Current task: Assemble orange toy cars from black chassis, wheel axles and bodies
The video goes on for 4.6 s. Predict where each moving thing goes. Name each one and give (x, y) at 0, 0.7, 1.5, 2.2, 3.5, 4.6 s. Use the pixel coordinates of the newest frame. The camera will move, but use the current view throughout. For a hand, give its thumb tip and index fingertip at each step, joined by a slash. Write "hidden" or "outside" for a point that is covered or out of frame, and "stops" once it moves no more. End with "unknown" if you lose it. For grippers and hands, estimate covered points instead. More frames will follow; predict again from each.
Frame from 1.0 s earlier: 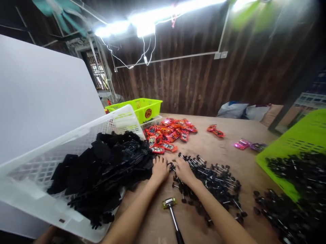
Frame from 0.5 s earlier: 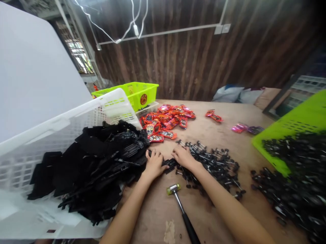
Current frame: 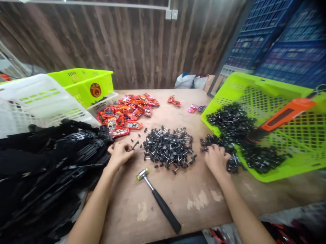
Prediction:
black toy car chassis: (127, 148) (149, 172) (170, 198) (174, 199) (167, 192) (156, 176)
wheel axle with gearbox: hidden (193, 181) (195, 185) (175, 188) (161, 177) (148, 175)
thin axle with black wheels: hidden hidden hidden hidden (193, 157) (169, 177)
left hand: (134, 150)/(131, 151) (152, 168)/(148, 164) (173, 195)/(168, 191) (176, 197)/(174, 196) (168, 185)/(162, 176) (158, 175)/(151, 173)
right hand: (208, 152)/(208, 150) (194, 176)/(193, 179) (192, 190)/(192, 182) (177, 193)/(177, 186) (198, 156)/(197, 157) (174, 182)/(168, 183)

